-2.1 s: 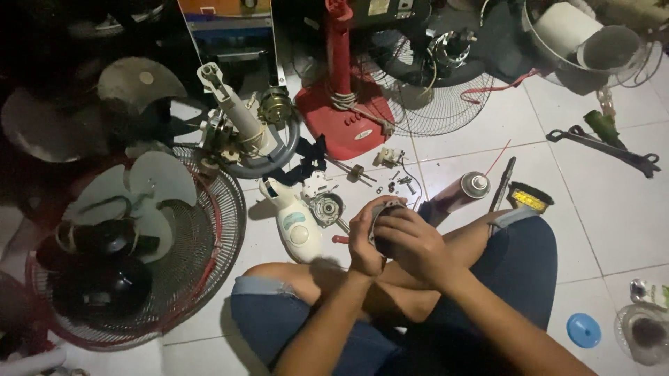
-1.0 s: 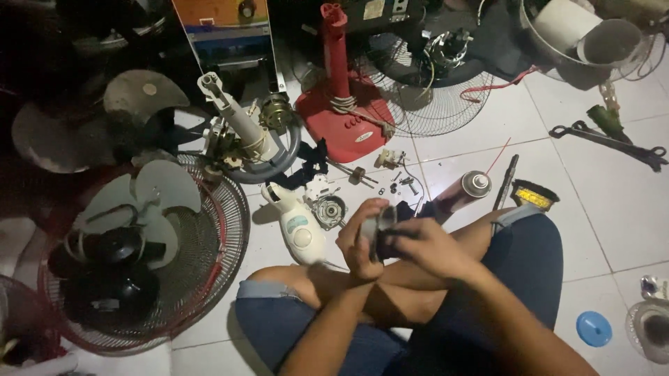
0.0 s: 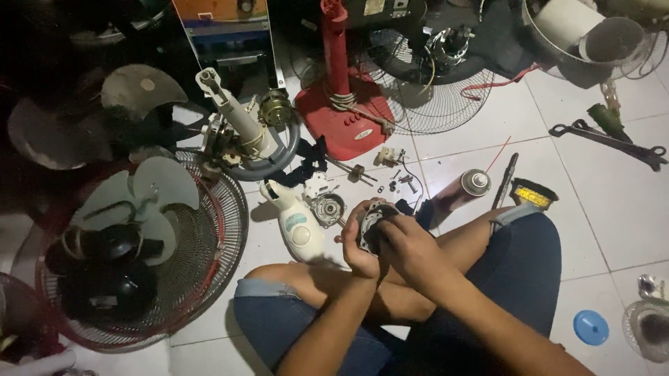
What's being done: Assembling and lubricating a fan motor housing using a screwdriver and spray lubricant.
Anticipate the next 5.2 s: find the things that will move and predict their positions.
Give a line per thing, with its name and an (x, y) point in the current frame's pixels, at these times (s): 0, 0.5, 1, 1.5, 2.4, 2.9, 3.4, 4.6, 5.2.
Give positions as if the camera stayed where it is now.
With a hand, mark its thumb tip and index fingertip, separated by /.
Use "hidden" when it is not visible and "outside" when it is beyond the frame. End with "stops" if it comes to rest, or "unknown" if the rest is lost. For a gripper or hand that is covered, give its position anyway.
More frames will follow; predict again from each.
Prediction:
round metal motor housing cover: (376, 228) (375, 230) (379, 231) (378, 230) (381, 237) (386, 239) (389, 239) (381, 229) (384, 233)
dark cleaning rag: (383, 228) (419, 230) (449, 221) (441, 225) (401, 234) (398, 235) (403, 235) (390, 228) (389, 248)
left hand: (348, 221)/(373, 203) (342, 213)/(372, 197) (343, 215)/(371, 198) (341, 215)/(371, 199) (357, 229)/(385, 210) (359, 230)/(389, 212) (358, 227)/(388, 211) (355, 215)/(388, 204) (366, 214)/(398, 209)
right hand: (380, 242)/(377, 225) (444, 227)/(438, 214) (460, 223)/(465, 205) (450, 231)/(457, 206) (393, 240)/(416, 212) (389, 245)/(395, 208) (392, 244)/(398, 211) (390, 242)/(377, 234) (401, 255)/(399, 256)

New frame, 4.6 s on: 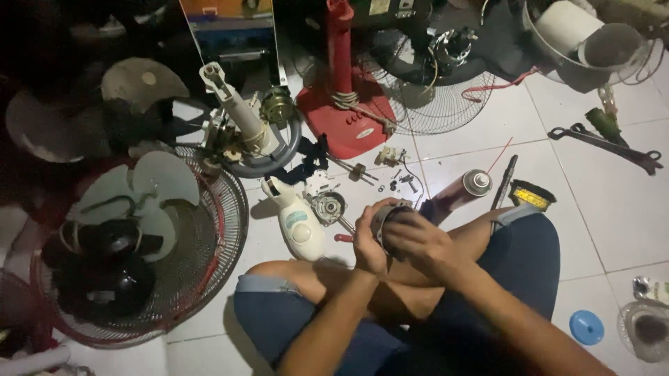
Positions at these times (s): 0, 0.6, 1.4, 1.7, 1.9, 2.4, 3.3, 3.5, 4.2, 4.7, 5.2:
dark cleaning rag: (397, 225) (394, 245) (454, 222) (398, 226) (390, 226) (390, 230) (391, 229) (388, 229) (390, 239) (383, 236) (471, 234)
left hand: (361, 211)/(393, 201) (373, 210)/(405, 206) (360, 202)/(388, 197) (362, 202)/(391, 198) (360, 205)/(392, 201) (355, 201)/(392, 201) (356, 203)/(389, 201) (356, 203)/(388, 202) (360, 211)/(389, 200) (351, 215)/(380, 199) (344, 206)/(375, 194)
right hand: (397, 238)/(384, 230) (406, 252)/(403, 253) (457, 222)/(458, 218) (409, 237)/(407, 217) (385, 235)/(379, 223) (389, 234)/(384, 219) (387, 238)/(383, 220) (391, 235)/(382, 227) (390, 242)/(394, 239) (387, 239)/(380, 240) (482, 212)/(467, 224)

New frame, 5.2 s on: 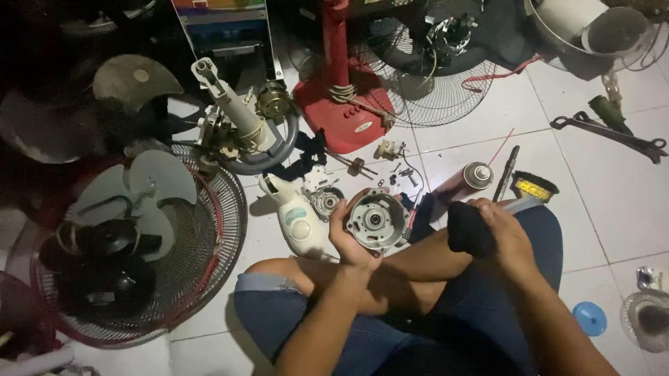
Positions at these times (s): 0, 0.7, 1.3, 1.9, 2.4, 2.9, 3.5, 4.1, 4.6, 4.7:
round metal motor housing cover: (377, 221) (381, 224) (380, 224) (379, 232) (377, 256) (382, 268) (384, 276) (384, 279) (389, 280) (391, 280)
dark cleaning rag: (469, 229) (387, 226) (385, 240) (469, 226) (463, 239) (461, 244) stops
left hand: (339, 202)/(371, 189) (347, 207)/(378, 195) (348, 202)/(381, 195) (341, 205)/(376, 197) (336, 239)/(361, 216) (338, 256)/(366, 227) (339, 262)/(370, 231) (339, 256)/(371, 228) (343, 252)/(379, 234) (344, 252)/(379, 234)
right hand: (480, 206)/(465, 218) (392, 234)/(383, 219) (388, 235)/(369, 227) (468, 230)/(468, 215) (469, 245)/(466, 226) (459, 248)/(453, 227) stops

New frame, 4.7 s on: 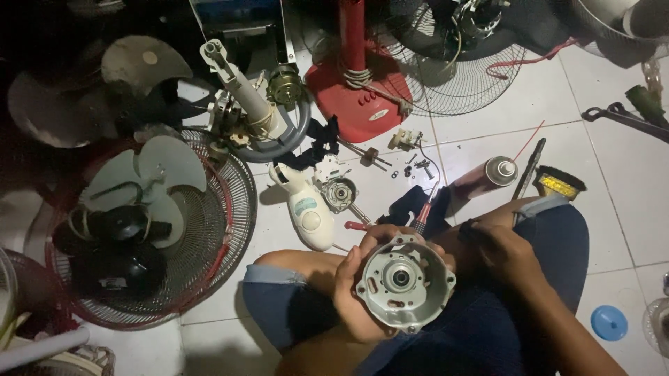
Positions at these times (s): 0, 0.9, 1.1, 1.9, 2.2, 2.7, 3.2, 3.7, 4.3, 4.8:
round metal motor housing cover: (405, 282) (402, 214) (402, 213) (407, 215) (408, 215) (380, 204) (381, 214) (402, 213) (403, 221) (392, 243)
dark cleaning rag: (477, 244) (407, 220) (406, 219) (412, 224) (417, 216) (463, 202) (434, 238) (440, 218) (426, 228) (425, 248)
left hand: (356, 249)/(395, 233) (369, 187)/(405, 186) (372, 184)/(405, 185) (395, 194)/(414, 189) (390, 202)/(415, 189) (348, 189)/(381, 172) (347, 199)/(385, 177) (403, 202)/(391, 187) (373, 227)/(389, 210) (352, 239)/(367, 201)
right hand: (479, 247)/(473, 226) (405, 233)/(408, 210) (407, 233)/(410, 211) (421, 244)/(413, 206) (409, 231)/(423, 214) (477, 210)/(472, 188) (454, 239)/(437, 226) (442, 228)/(441, 204) (419, 228)/(420, 210) (416, 256)/(409, 225)

